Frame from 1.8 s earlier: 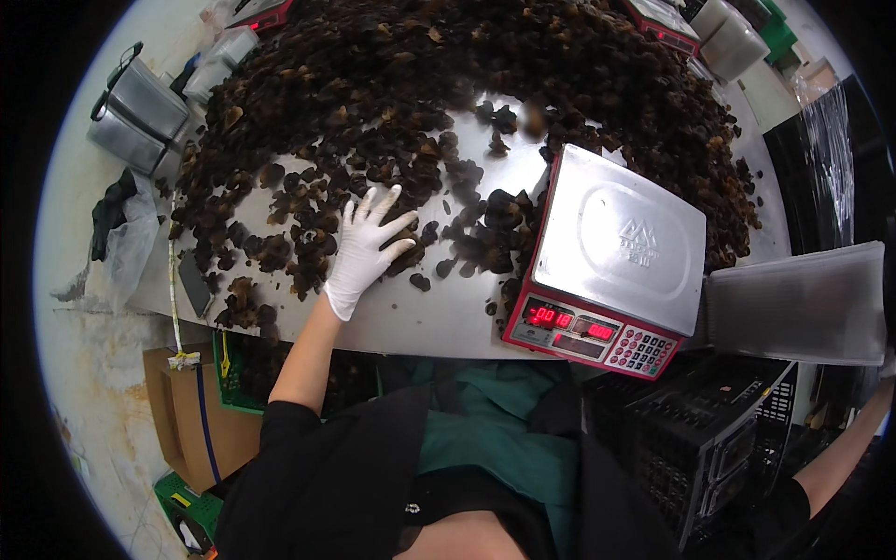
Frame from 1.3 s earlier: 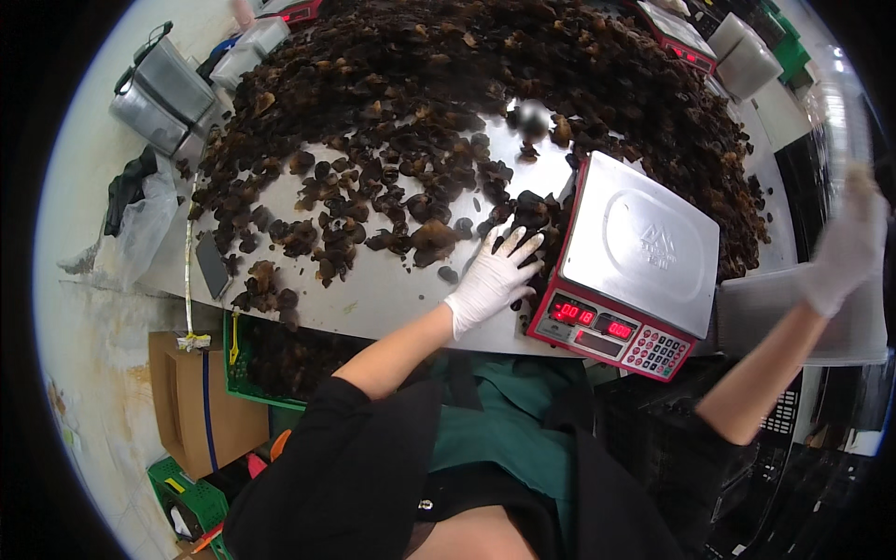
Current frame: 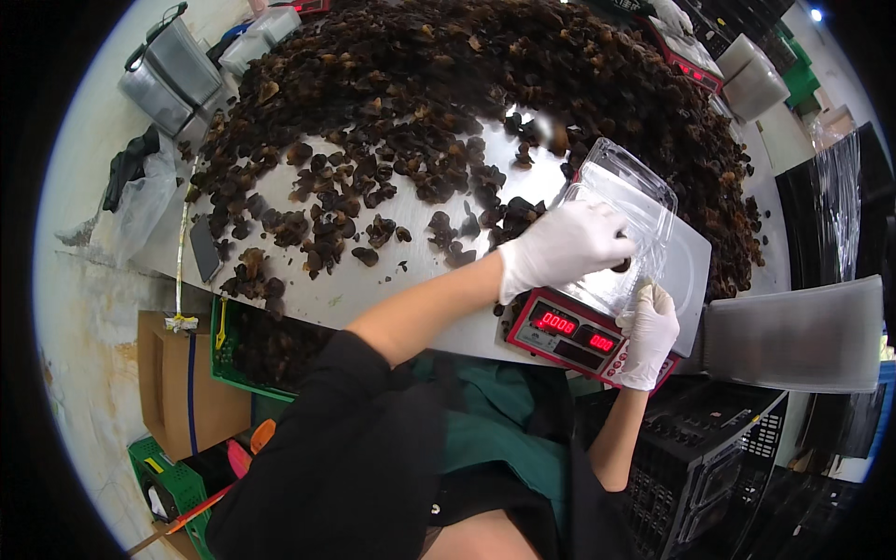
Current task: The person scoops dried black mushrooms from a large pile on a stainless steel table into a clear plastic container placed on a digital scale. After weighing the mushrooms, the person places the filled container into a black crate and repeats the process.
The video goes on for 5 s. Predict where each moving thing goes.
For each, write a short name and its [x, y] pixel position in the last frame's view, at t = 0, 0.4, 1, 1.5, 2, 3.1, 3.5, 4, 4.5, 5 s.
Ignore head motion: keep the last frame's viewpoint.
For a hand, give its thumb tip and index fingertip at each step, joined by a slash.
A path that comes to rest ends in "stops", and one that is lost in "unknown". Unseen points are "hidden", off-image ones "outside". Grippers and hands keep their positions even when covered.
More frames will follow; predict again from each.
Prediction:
handful of black and brown mushrooms: [616, 256] [593, 259] [593, 259] [593, 259] [593, 259] hidden hidden hidden hidden hidden
handful of dried black mushrooms: hidden [503, 264] [505, 256] [512, 294] [626, 282] hidden hidden hidden hidden hidden
handful of dried black mushrooms: hidden hidden hidden [439, 234] [504, 208] hidden hidden hidden hidden hidden
left hand: [609, 258]/[616, 249] [499, 198]/[507, 185] [436, 190]/[451, 171] [421, 233]/[438, 217] [497, 214]/[516, 200] [289, 229]/[285, 214] [463, 192]/[485, 177] [470, 169]/[488, 158] [580, 284]/[604, 264] [446, 222]/[454, 211]
right hand: [646, 285]/[643, 280] [657, 298]/[657, 296] [503, 276]/[519, 254] [484, 297]/[486, 291] [617, 285]/[631, 259] [455, 279]/[486, 238] [460, 282]/[459, 276] [609, 274]/[631, 251] [631, 262]/[641, 253] [660, 264]/[656, 270]

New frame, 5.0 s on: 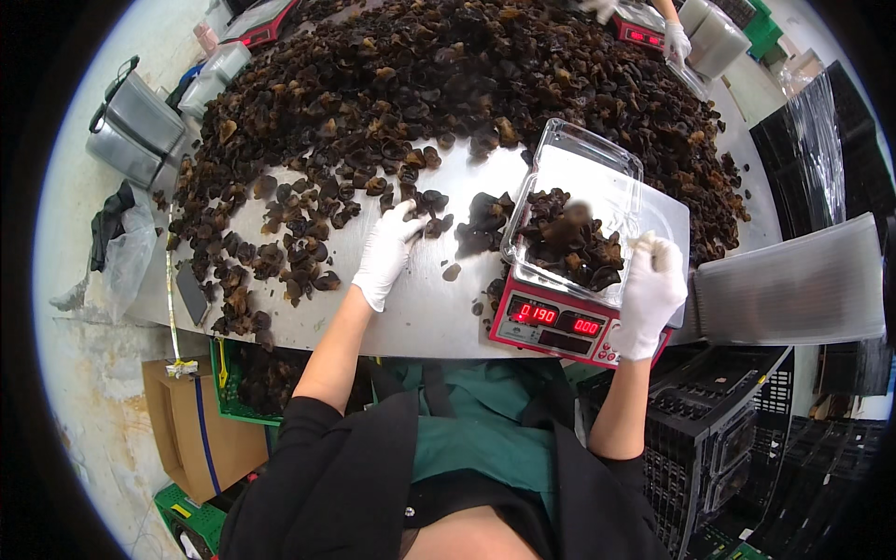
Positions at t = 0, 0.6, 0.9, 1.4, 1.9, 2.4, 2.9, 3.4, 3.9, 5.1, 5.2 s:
small clump of dried mushrooms: hidden hidden hidden hidden hidden hidden hidden hidden [567, 231] [310, 385] hidden
left hand: [415, 230]/[421, 219] [462, 221]/[471, 206] [580, 247]/[604, 227] [503, 228]/[513, 203] [473, 236]/[485, 215] [431, 198]/[435, 178] [554, 201]/[557, 180] [546, 148]/[548, 121] [576, 240]/[576, 224] [304, 372]/[322, 367] [280, 379]/[280, 362]
right hand: [634, 238]/[631, 245] [599, 305]/[605, 286] [634, 295]/[636, 281] [642, 286]/[645, 277] [649, 290]/[649, 281] [651, 291]/[649, 282] [642, 300]/[642, 293] [636, 298]/[631, 288] [650, 295]/[645, 289] [411, 337]/[411, 316] [416, 333]/[418, 318]

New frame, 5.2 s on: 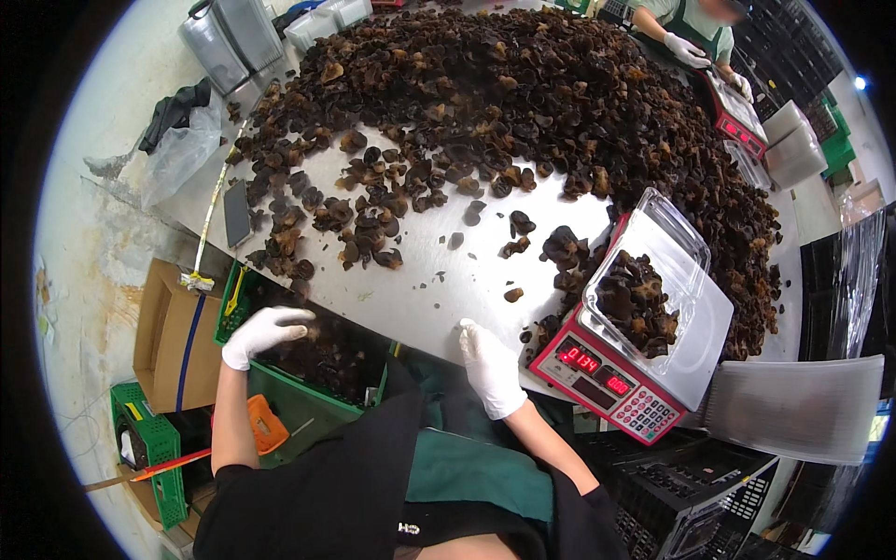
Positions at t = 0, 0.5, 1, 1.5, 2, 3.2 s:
left hand: [303, 333]/[308, 316] [483, 185]/[478, 150] [488, 195]/[497, 177] [470, 233]/[475, 206] [465, 257]/[468, 244] [470, 234]/[481, 222]
right hand: [459, 338]/[465, 325] [469, 333]/[470, 331] [467, 338]/[468, 333] [485, 314]/[490, 305] [491, 302]/[496, 303] [687, 375]/[688, 365]

